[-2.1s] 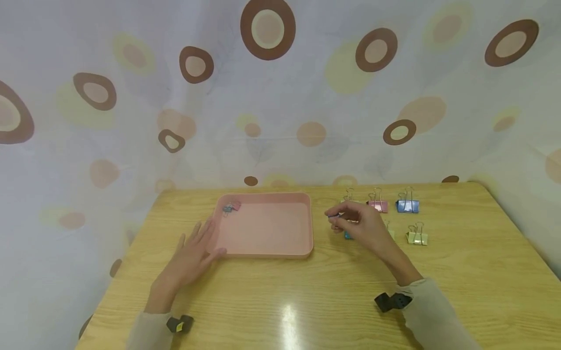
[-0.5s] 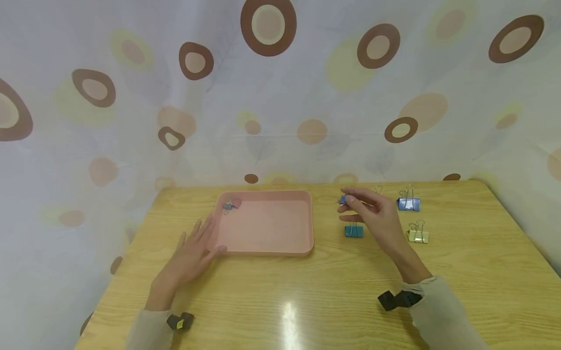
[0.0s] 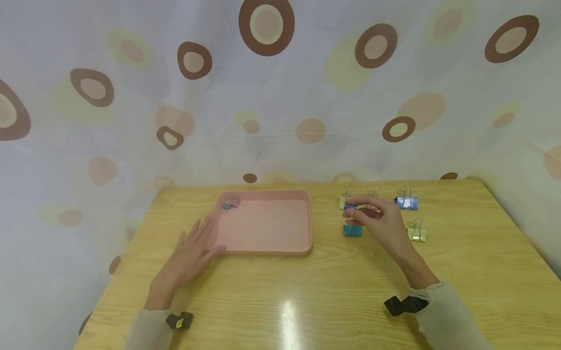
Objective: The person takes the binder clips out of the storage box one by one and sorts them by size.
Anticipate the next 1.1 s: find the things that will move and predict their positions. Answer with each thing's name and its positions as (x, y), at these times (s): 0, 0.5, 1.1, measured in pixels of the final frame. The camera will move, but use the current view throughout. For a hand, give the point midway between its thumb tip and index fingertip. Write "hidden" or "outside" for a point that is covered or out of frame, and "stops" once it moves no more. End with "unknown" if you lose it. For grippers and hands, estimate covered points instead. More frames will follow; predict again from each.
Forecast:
small blue binder clip: (350, 208) (355, 219) hidden
right hand: (352, 206) (359, 218) unknown

